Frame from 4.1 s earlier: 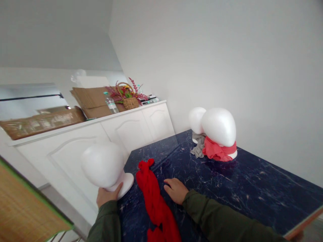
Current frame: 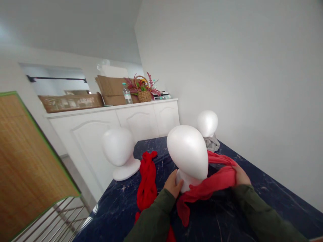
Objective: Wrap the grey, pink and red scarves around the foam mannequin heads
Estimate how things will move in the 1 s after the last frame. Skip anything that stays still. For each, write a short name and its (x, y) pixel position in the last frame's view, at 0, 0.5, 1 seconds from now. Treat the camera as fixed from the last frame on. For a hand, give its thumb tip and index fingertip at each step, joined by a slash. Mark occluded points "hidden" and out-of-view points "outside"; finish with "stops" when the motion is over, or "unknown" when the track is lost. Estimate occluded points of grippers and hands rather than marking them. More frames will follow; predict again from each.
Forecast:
pink scarf: (215, 182) (207, 192) (179, 228)
left hand: (182, 182)/(179, 170) (189, 199)/(185, 178) unknown

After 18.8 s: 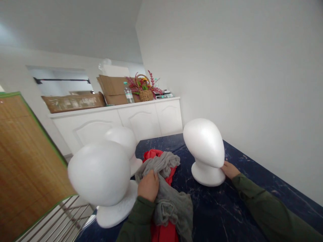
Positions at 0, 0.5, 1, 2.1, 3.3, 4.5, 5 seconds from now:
grey scarf: (166, 188) (166, 189) (168, 185) (174, 191) (174, 192) (175, 188) (174, 184)
left hand: (156, 172)/(156, 177) (163, 172)/(161, 167) (176, 186)/(179, 169) (168, 184)/(173, 178) (166, 185)/(167, 186) (163, 178)/(172, 177) (149, 176)/(156, 178)
right hand: (218, 163)/(215, 163) (221, 166)/(219, 165) (186, 199)/(187, 179) (174, 194)/(170, 186) unknown

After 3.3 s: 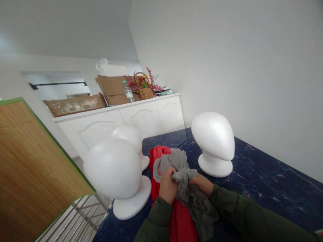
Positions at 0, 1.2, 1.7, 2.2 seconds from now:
grey scarf: (185, 183) (186, 179) (185, 175) (190, 183)
left hand: (176, 177)/(177, 178) (174, 170)/(181, 169) (161, 169)/(167, 171) (168, 168)/(174, 170)

